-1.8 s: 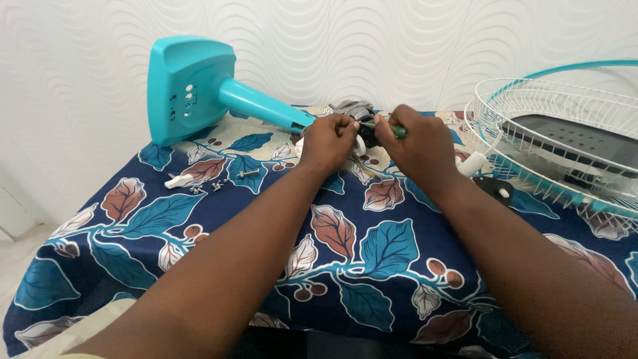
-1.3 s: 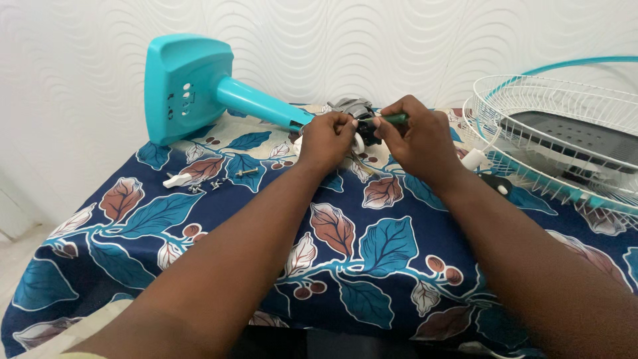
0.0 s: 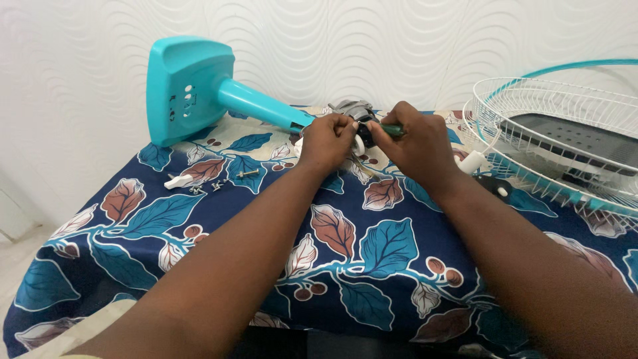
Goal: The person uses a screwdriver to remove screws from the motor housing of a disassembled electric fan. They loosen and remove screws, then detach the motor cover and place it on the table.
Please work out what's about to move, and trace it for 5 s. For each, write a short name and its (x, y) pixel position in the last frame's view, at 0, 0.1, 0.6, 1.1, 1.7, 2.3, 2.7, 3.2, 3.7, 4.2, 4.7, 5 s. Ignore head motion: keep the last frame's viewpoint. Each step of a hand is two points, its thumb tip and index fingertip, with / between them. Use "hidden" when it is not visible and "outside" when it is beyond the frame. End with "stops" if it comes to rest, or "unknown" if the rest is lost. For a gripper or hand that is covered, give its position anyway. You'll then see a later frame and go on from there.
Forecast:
green-handled screwdriver: (390, 129) (390, 129) (385, 129) (384, 128) (399, 119) (400, 123) (397, 124) (398, 122) stops
left hand: (355, 126)/(353, 127) (355, 125)/(353, 128) (354, 125)/(353, 128) (356, 125)/(352, 127) (357, 128)/(353, 126) (362, 148)/(348, 134) (363, 152)/(350, 137) (365, 155)/(349, 129) (367, 162)/(355, 127) (360, 129)/(352, 126) (354, 118)/(346, 122) (356, 118)/(352, 124)
right hand: (370, 126)/(389, 127) (369, 127)/(388, 129) (366, 132)/(372, 122) (365, 130)/(371, 121) (380, 113)/(385, 115) (373, 132)/(389, 117) (373, 130)/(388, 117) (375, 126)/(390, 114) (378, 125)/(394, 114) (376, 126)/(394, 115) stops

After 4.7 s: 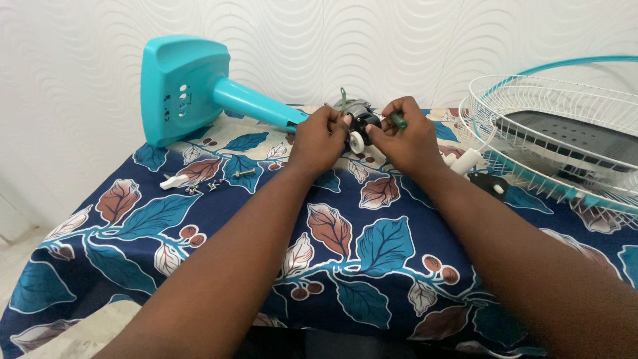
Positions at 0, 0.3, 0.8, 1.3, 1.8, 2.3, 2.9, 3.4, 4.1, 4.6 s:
green-handled screwdriver: (398, 120) (397, 121) (399, 123) (400, 120) (393, 123) (384, 125) (381, 132) (382, 132) (374, 138) (370, 140)
grey metal fan motor: (357, 118) (358, 118) (358, 118) (356, 117) (355, 117) (359, 105) (355, 104) (354, 105) (351, 107) (350, 109)
left hand: (348, 117)/(341, 121) (351, 117)/(347, 123) (362, 143)/(355, 141) (359, 148)/(351, 149) (347, 136)/(344, 124) (363, 150)/(353, 123) (355, 143)/(331, 108) (329, 139)/(317, 119) (325, 138)/(308, 107) (357, 149)/(330, 87)
right hand: (370, 129)/(387, 115) (370, 129)/(387, 116) (372, 128)/(391, 116) (371, 128)/(390, 116) (368, 139)/(382, 116) (369, 127)/(376, 108) (367, 130)/(371, 117) (365, 131)/(372, 118) (357, 137)/(363, 125) (356, 141)/(358, 125)

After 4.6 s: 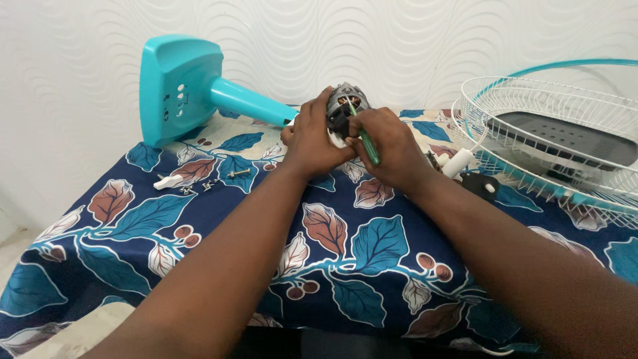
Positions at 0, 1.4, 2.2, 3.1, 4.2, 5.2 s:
green-handled screwdriver: (366, 141) (387, 131) (379, 143) (363, 153) stops
grey metal fan motor: (346, 110) (348, 114) (344, 122) stops
left hand: (352, 150)/(325, 88) (346, 137)/(328, 101) (355, 155)/(327, 97) (342, 169)/(331, 91) (342, 118)/(333, 91) (337, 112)/(333, 101)
right hand: (352, 142)/(354, 126) (363, 137)/(371, 123) (359, 153)/(373, 134) (387, 138)/(377, 125) (444, 137)/(447, 134) (423, 173)/(441, 157)

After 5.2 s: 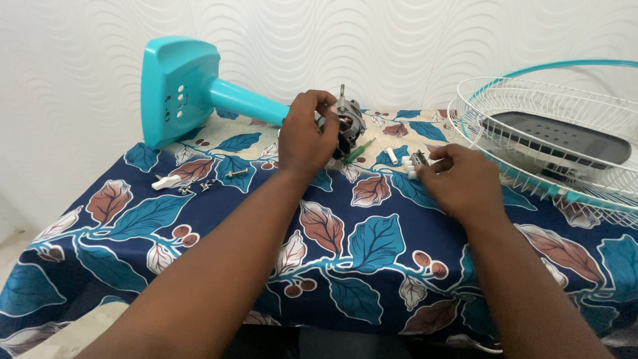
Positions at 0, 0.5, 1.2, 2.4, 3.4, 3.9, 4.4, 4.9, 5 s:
black gearbox cover with white shaft: (480, 183) (480, 183) (480, 183) (480, 183) (436, 174) (420, 171) (393, 144) (393, 150) (390, 157)
white plastic cylinder: (456, 158) (456, 158) (456, 158) (456, 158) (452, 165) (404, 157) (363, 162) (358, 160) (358, 160)
left hand: (334, 111)/(329, 100) (324, 110)/(324, 101) (325, 111)/(324, 101) (324, 110)/(322, 101) (302, 103)/(298, 97) (298, 105)/(294, 99) stops
right hand: (418, 172)/(436, 156) (420, 175)/(432, 160) (449, 165)/(452, 157) (431, 175)/(437, 160) (451, 180)/(464, 171) (413, 165)/(419, 159) (392, 147)/(387, 130) (388, 137)/(382, 129) (386, 144)/(383, 140)

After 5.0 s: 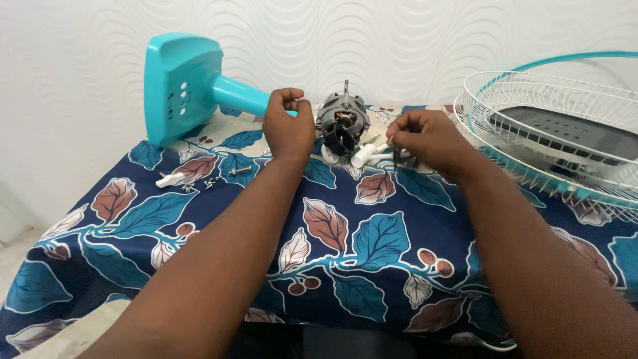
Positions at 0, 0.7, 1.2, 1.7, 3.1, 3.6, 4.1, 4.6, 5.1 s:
right hand: (392, 139)/(389, 136) (439, 120)/(442, 129) (417, 148)/(431, 130) (345, 141)/(350, 134) (353, 140)/(347, 129) (358, 145)/(349, 135) (346, 142)/(352, 135) (348, 149)/(343, 137) (352, 150)/(341, 133)

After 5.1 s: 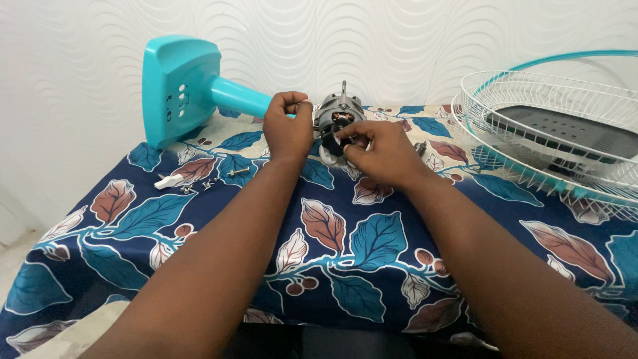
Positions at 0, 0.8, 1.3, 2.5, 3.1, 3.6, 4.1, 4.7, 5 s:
black gearbox cover with white shaft: (384, 151) (384, 151) (384, 151) (392, 117) (364, 135) (352, 133) (348, 140) (343, 136) (343, 135)
right hand: (350, 152)/(339, 135) (364, 137)/(362, 132) (413, 132)/(409, 127) (393, 123)/(398, 115) (363, 131)/(376, 120) (350, 140)/(363, 129) (355, 134)/(356, 130) (340, 147)/(346, 126) (338, 155)/(351, 121)

